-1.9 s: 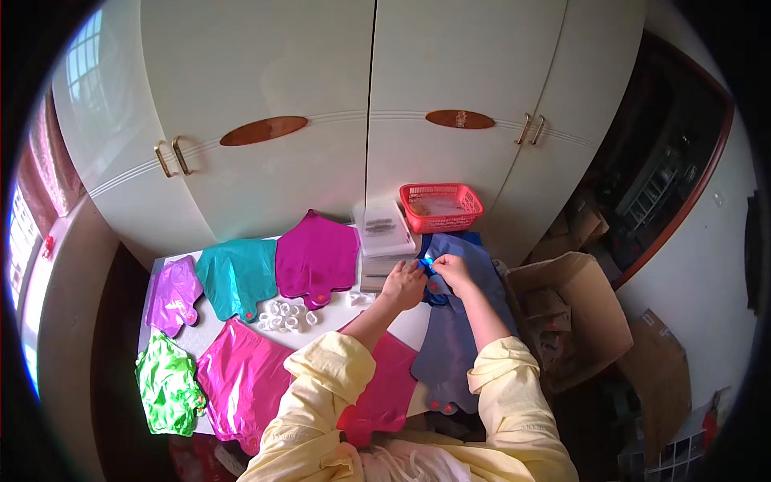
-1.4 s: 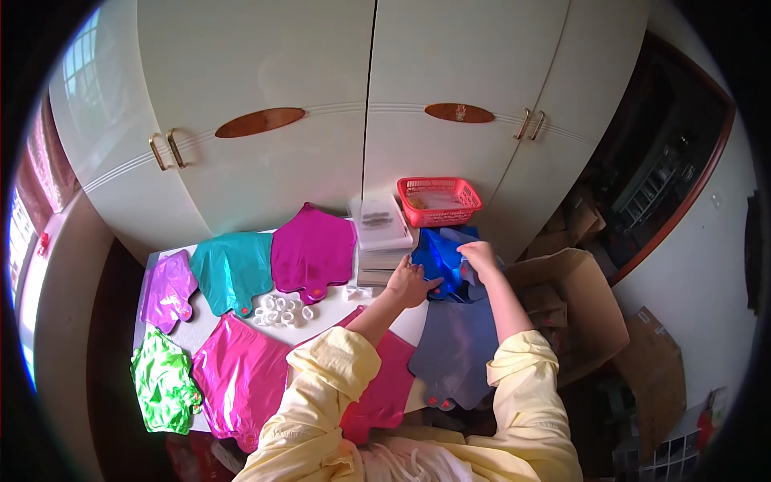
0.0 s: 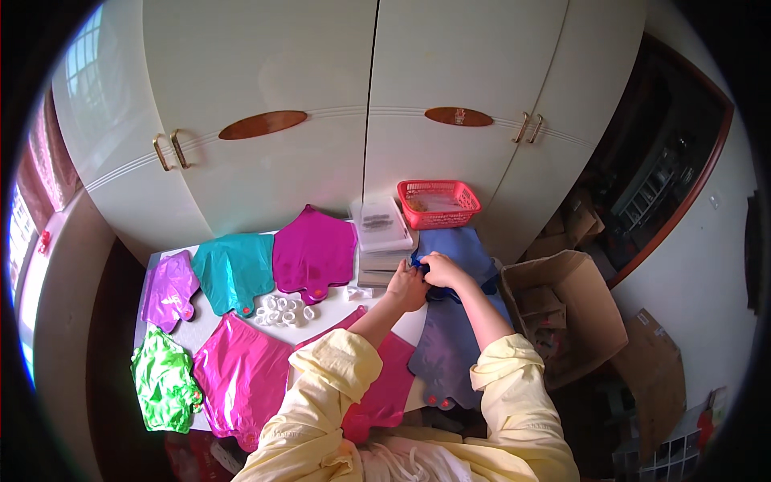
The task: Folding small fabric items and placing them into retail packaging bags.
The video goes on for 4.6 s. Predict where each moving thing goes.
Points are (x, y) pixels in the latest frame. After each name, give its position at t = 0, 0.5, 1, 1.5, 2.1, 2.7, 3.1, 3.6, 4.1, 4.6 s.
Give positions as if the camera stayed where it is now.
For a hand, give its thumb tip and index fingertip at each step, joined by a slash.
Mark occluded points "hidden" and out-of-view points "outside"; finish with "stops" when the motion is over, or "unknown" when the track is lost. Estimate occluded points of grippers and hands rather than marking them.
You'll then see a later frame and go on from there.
gray-blue foil balloon: (460, 253) (473, 252) (490, 243) (532, 210) (472, 258) (464, 255) (476, 249) (556, 237) (402, 154) (314, 242)
shiny dark blue foil balloon: (438, 262) (438, 262) (438, 262) (438, 262) hidden hidden (449, 256) (550, 252) hidden hidden
left hand: (423, 293)/(425, 282) (422, 293)/(431, 274) (421, 291)/(429, 274) (425, 291)/(434, 274) (427, 290)/(429, 280) (422, 291)/(422, 278) (422, 289)/(425, 272) (426, 289)/(429, 273) (367, 282)/(365, 259) (264, 298)/(275, 286)
right hand: (425, 275)/(422, 262) (444, 255)/(448, 256) (503, 242)/(502, 240) (561, 197)/(554, 192) (471, 256)/(471, 254) (433, 284)/(436, 279) (462, 258)/(467, 263) (594, 224)/(593, 225) (393, 195)/(389, 189) (296, 285)/(297, 281)

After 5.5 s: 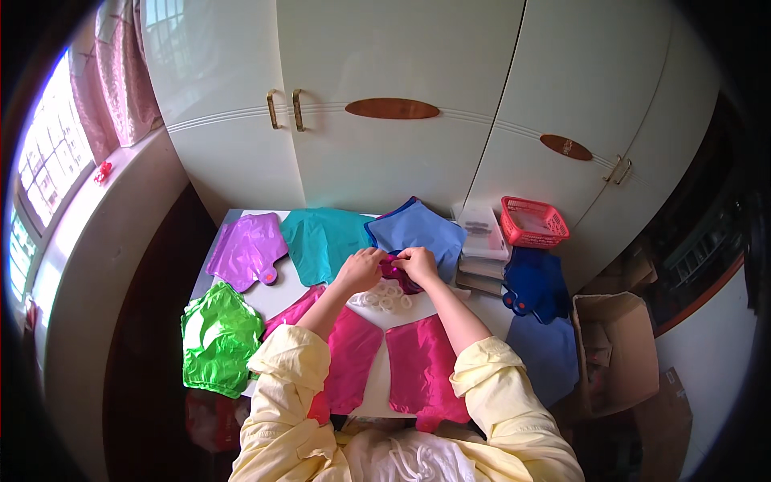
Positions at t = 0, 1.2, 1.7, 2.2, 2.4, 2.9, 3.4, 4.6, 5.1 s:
gray-blue foil balloon: (417, 235) (511, 185) (355, 235) (337, 239) (335, 239) (336, 239) (351, 229) (263, 198) (259, 245)
magenta foil balloon: (398, 270) (511, 169) hidden hidden hidden hidden hidden hidden hidden
teal foil balloon: (324, 241) (324, 241) (324, 241) (324, 241) (324, 241) (324, 241) (329, 259) hidden hidden
left hand: (379, 267)/(384, 260) (382, 262)/(389, 258) (292, 284)/(294, 279) (296, 285)/(302, 276) (298, 286)/(302, 275) (303, 283)/(305, 268) (314, 279)/(312, 276) (323, 310)/(321, 289) (241, 304)/(235, 289)
right hand: (393, 262)/(399, 259) (517, 154)/(520, 151) (328, 263)/(332, 266) (312, 278)/(313, 274) (312, 271)/(313, 268) (313, 269)/(318, 265) (326, 247)/(331, 246) (260, 241)/(261, 241) (253, 289)/(250, 285)

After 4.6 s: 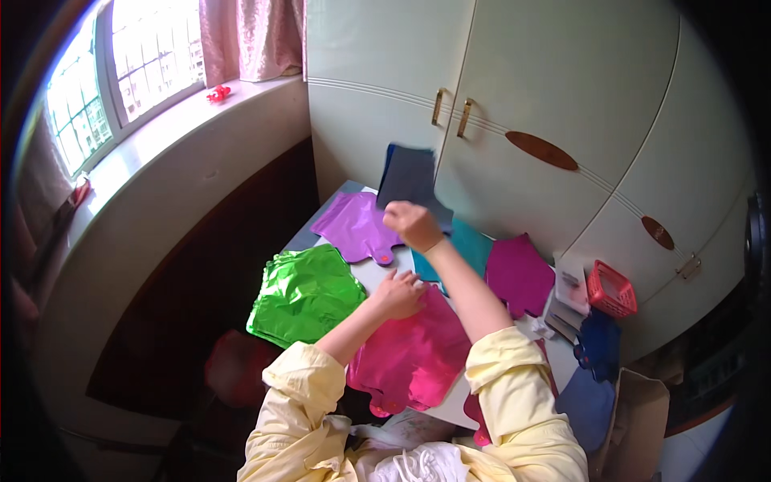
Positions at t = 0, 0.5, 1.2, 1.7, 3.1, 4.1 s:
gray-blue foil balloon: (408, 182) (374, 224) (377, 225) (378, 225) (384, 178) (307, 291)
lilac foil balloon: (359, 225) (359, 225) (359, 225) (331, 214) hidden (259, 273)
left hand: (420, 306)/(424, 286) (337, 273)/(335, 257) (340, 262)/(340, 252) (346, 268)/(346, 260) (314, 286)/(300, 259) (255, 319)/(251, 304)
right hand: (390, 221)/(392, 221) (352, 263)/(349, 258) (352, 250)/(353, 247) (351, 250)/(350, 248) (381, 221)/(374, 217) (320, 342)/(321, 340)

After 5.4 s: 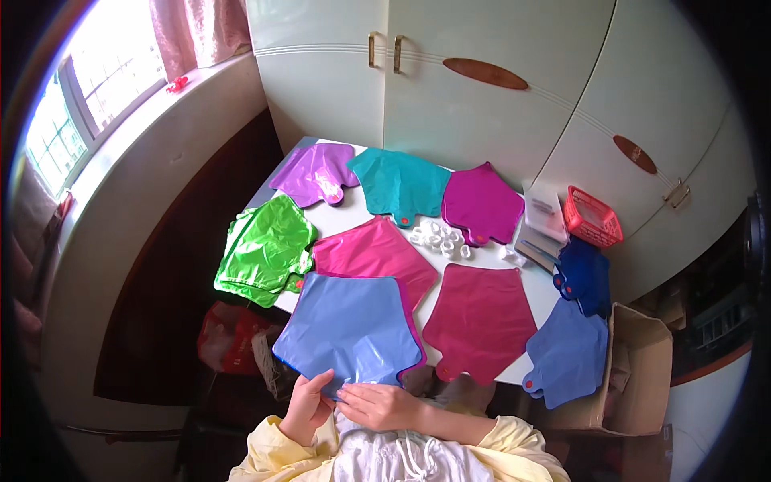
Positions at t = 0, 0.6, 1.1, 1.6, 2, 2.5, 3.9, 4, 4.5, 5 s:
gray-blue foil balloon: (349, 330) (438, 339) (481, 315) (476, 318) (477, 325) (475, 320) (474, 336) (476, 337) (468, 339) (465, 336)
left hand: (331, 372)/(331, 361) (389, 362)/(396, 345) (442, 306)/(439, 287) (431, 317)/(428, 283) (429, 338)/(433, 306) (433, 326)/(437, 294) (455, 387)/(453, 397) (454, 387)/(451, 397) (444, 389)/(448, 395) (449, 381)/(455, 396)
right hand: (353, 408)/(343, 402) (509, 340)/(508, 313) (522, 330)/(538, 313) (522, 362)/(532, 339) (531, 355)/(547, 335) (507, 324)/(522, 302) (494, 276)/(499, 272) (491, 268)/(488, 270) (486, 271)/(489, 281) (483, 270)/(487, 279)

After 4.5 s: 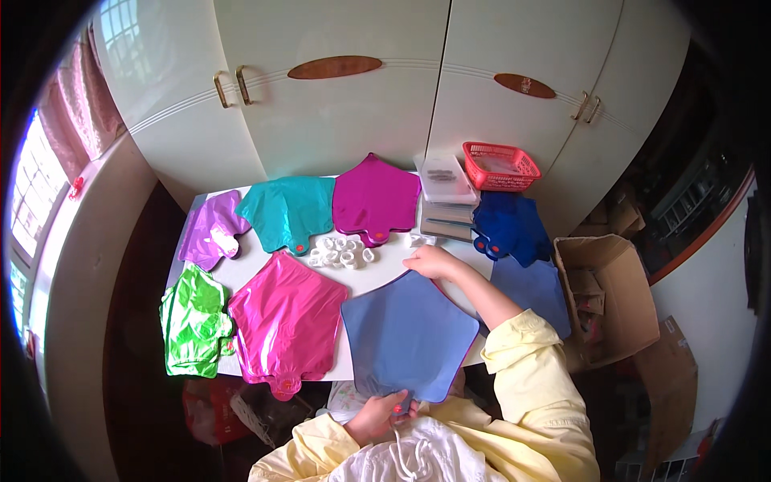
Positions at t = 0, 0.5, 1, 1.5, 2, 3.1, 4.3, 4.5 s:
gray-blue foil balloon: (408, 337) (404, 336) (406, 329) (405, 320) (403, 323) (411, 325) (423, 328) (423, 329)
left hand: (404, 393)/(411, 396) (405, 384)/(418, 396) (402, 375)/(412, 382) (405, 375)/(415, 383) (410, 375)/(419, 382) (371, 331)/(355, 337) (402, 338)/(399, 330) (405, 331)/(401, 323)
right hand: (401, 264)/(410, 272) (398, 265)/(407, 270) (401, 258)/(410, 259) (394, 352)/(393, 329) (390, 316)/(396, 282) (391, 313)/(382, 289) (404, 295)/(410, 294) (407, 296)/(412, 295)

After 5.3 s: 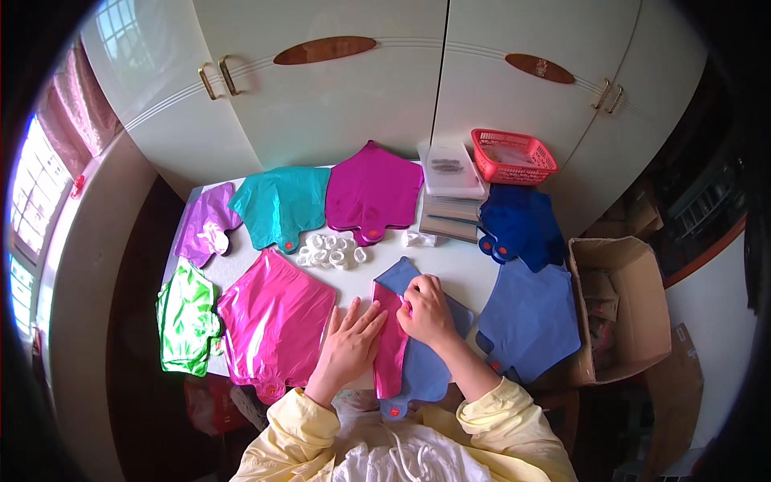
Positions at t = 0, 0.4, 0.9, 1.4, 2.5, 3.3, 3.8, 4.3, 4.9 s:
gray-blue foil balloon: (418, 336) (417, 334) (415, 320) (418, 319) (417, 319) (417, 320) (418, 319) (419, 320) (425, 321)
left hand: (377, 337)/(384, 313) (379, 333)/(384, 309) (373, 313)/(382, 289) (373, 289)/(378, 265) (383, 325)/(376, 290) (391, 376)/(383, 300) (396, 360)/(384, 287) (398, 362)/(398, 291) (399, 365)/(411, 304)
right hand: (405, 304)/(410, 301) (403, 303)/(411, 289) (390, 335)/(395, 302) (391, 337)/(396, 304) (399, 364)/(397, 302) (404, 365)/(399, 303) (406, 379)/(401, 304) (400, 339)/(407, 294) (426, 294)/(432, 281)

